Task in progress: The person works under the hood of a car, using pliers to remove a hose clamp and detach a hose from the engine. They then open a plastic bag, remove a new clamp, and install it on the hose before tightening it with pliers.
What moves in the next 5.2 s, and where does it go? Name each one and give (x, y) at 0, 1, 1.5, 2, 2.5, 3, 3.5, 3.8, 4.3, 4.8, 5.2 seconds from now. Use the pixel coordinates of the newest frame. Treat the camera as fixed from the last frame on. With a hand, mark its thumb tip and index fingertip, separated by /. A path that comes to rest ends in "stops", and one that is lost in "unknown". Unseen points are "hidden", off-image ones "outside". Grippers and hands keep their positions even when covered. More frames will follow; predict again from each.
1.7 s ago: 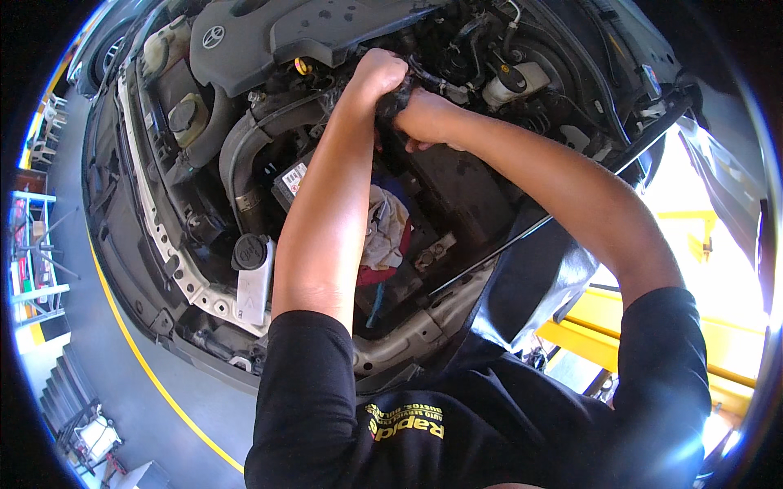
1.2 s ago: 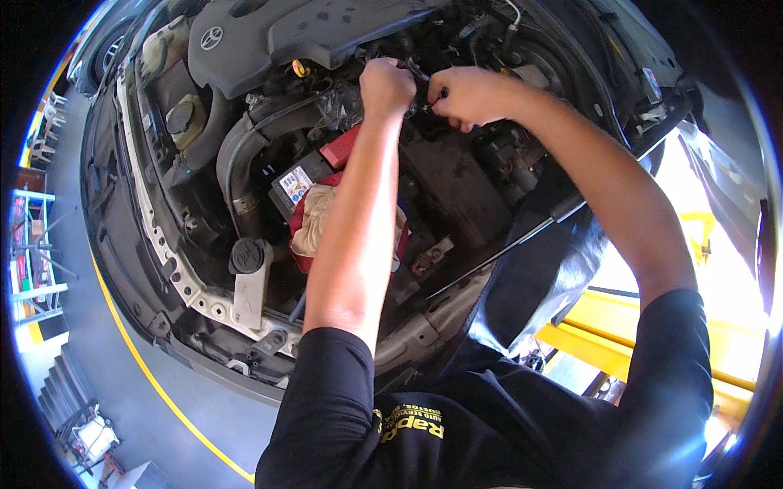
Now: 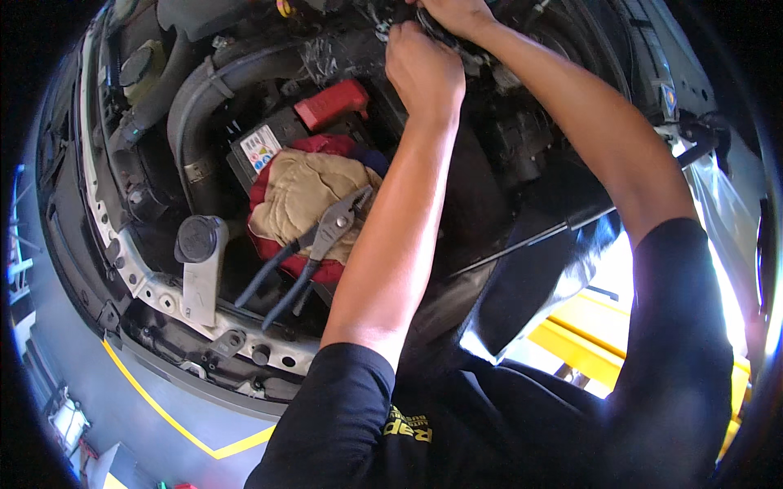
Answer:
black rubber hose with fitting: (433, 28) (443, 13) (441, 10) hidden hidden hidden hidden hidden (440, 16) (443, 13) hidden
left hand: (428, 41)/(422, 38) (445, 34)/(436, 25) (449, 30)/(438, 21) (437, 19)/(439, 21) (432, 17)/(433, 20) (432, 14)/(431, 18) (430, 17)/(428, 19) (433, 18)/(434, 19) (434, 16)/(433, 15) (436, 16)/(434, 15) (427, 16)/(433, 18)

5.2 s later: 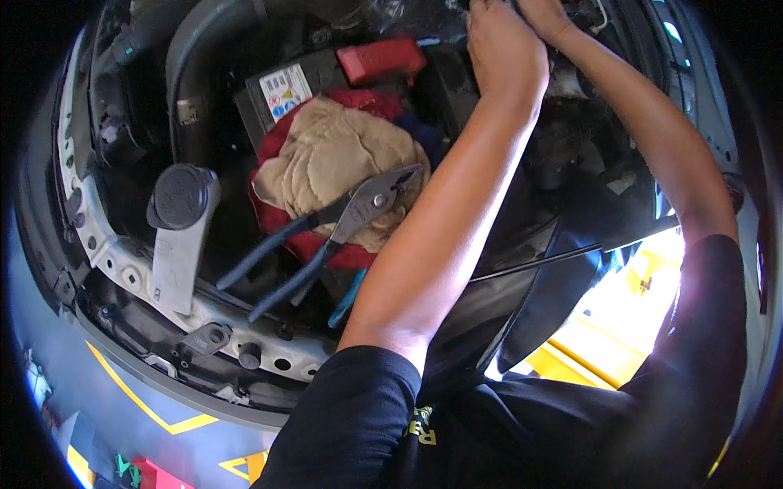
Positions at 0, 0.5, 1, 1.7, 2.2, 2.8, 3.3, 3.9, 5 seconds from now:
left hand: (500, 4)/(500, 8) (505, 4)/(504, 7) (506, 5)/(507, 9) (508, 8)/(499, 16) (502, 7)/(496, 12) (497, 10)/(492, 14) (503, 11)/(501, 19) (498, 13)/(496, 17) (498, 34)/(498, 27)

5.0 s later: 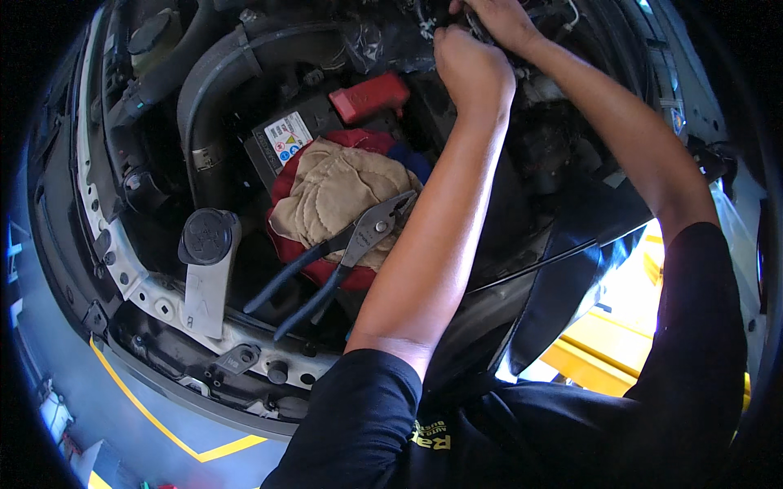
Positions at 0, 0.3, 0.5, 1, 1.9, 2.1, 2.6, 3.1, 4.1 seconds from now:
black rubber hose with fitting: (475, 26) (472, 29) (471, 24) (469, 31) (465, 37) (466, 33) (471, 29) (481, 24) (489, 16)
left hand: (475, 51)/(474, 44) (474, 44)/(472, 40) (471, 43)/(474, 38) (465, 44)/(465, 41) (460, 41)/(461, 38) (462, 43)/(461, 39) (466, 43)/(465, 42) (478, 39)/(478, 26) (492, 30)/(476, 13)
right hand: outside/(460, 13) outside/(451, 19) outside/(455, 11) outside/(445, 15) outside/(441, 16) outside/(442, 17) outside/(451, 11) outside/(456, 12) outside/(467, 10)

